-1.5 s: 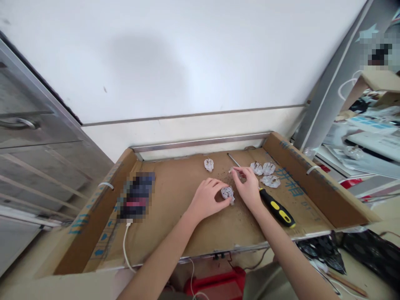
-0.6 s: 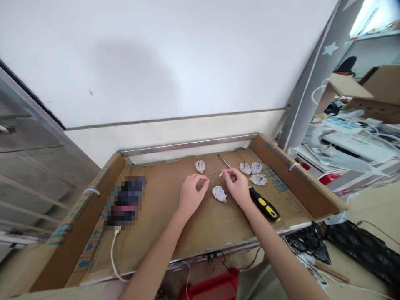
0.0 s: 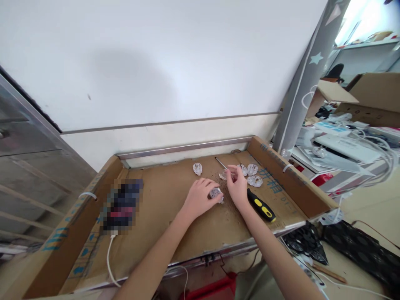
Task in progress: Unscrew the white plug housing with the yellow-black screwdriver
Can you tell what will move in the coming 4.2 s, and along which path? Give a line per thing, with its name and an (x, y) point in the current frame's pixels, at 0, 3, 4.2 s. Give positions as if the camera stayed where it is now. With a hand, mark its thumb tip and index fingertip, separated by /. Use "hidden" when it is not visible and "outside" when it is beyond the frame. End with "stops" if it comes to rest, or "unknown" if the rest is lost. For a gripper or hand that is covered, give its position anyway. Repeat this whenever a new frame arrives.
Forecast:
yellow-black screwdriver: (254, 199) (301, 177) (292, 159)
round white plug housing: (216, 194) (229, 191) (225, 194)
left hand: (219, 194)/(219, 189) (234, 193)/(232, 189) (232, 196)/(231, 196)
right hand: (226, 171)/(228, 169) (318, 164)/(323, 160) (299, 122)/(297, 138)

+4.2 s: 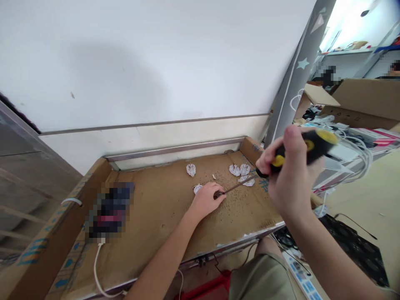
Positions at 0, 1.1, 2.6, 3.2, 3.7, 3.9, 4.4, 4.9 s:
yellow-black screwdriver: (280, 161) (246, 145) hidden (248, 145) (248, 147) (249, 148) stops
right hand: (286, 126)/(285, 140) (278, 85)/(261, 100) unknown

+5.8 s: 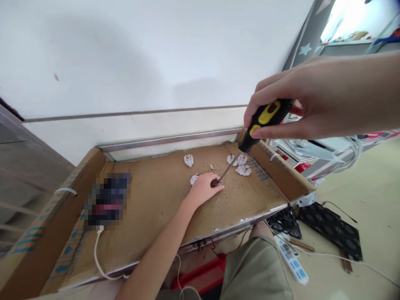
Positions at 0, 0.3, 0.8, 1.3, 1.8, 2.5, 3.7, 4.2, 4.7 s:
yellow-black screwdriver: (252, 135) (252, 137) (252, 138) (250, 136) (245, 138) (244, 138) (227, 134) (227, 130) (229, 131)
right hand: (258, 134)/(251, 132) (257, 137)/(251, 134) (258, 135)/(249, 133) (255, 134)/(250, 132) (236, 133)/(247, 129) (236, 132)/(238, 121) (223, 129)/(214, 118) (220, 119)/(213, 114) (223, 127)/(218, 119)

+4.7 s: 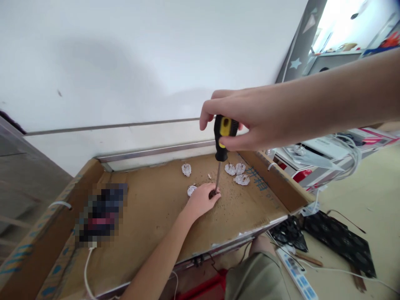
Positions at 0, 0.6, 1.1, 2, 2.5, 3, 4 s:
yellow-black screwdriver: (223, 146) (225, 146) (227, 145) (230, 144) (247, 149) (236, 149) hidden
left hand: (220, 195)/(220, 194) (220, 195)/(219, 195) (220, 196)/(216, 196) (218, 196)/(216, 197) (219, 196)/(217, 198) (219, 195)/(217, 198) (209, 183)/(209, 182)
right hand: (216, 142)/(212, 133) (208, 136)/(212, 129) unknown

